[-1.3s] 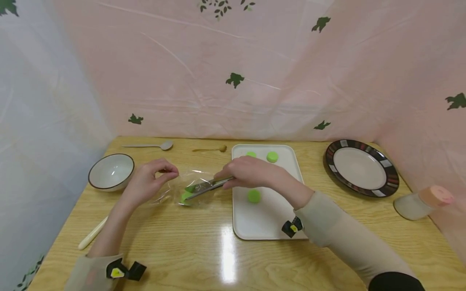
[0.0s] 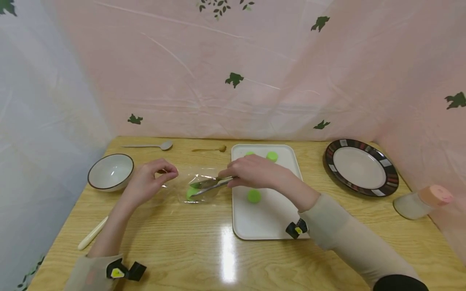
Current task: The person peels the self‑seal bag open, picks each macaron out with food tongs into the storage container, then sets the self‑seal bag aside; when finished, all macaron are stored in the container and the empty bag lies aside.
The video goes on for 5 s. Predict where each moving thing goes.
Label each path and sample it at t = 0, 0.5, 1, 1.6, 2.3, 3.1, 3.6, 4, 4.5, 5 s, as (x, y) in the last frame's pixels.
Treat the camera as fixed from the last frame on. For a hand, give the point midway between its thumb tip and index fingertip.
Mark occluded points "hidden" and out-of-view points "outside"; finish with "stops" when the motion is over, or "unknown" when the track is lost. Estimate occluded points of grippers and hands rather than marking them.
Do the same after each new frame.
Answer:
metal food tongs: (215, 183) (214, 184) (219, 183) (228, 175) (250, 168) (304, 191) (301, 189) (300, 189) (301, 189) hidden
green macaron: (193, 192) (192, 194) (196, 192) (202, 182) (225, 171) (277, 195) (275, 195) (275, 195) (276, 195) hidden
right hand: (225, 185) (224, 186) (230, 185) (239, 176) (264, 170) (315, 191) (311, 191) stops

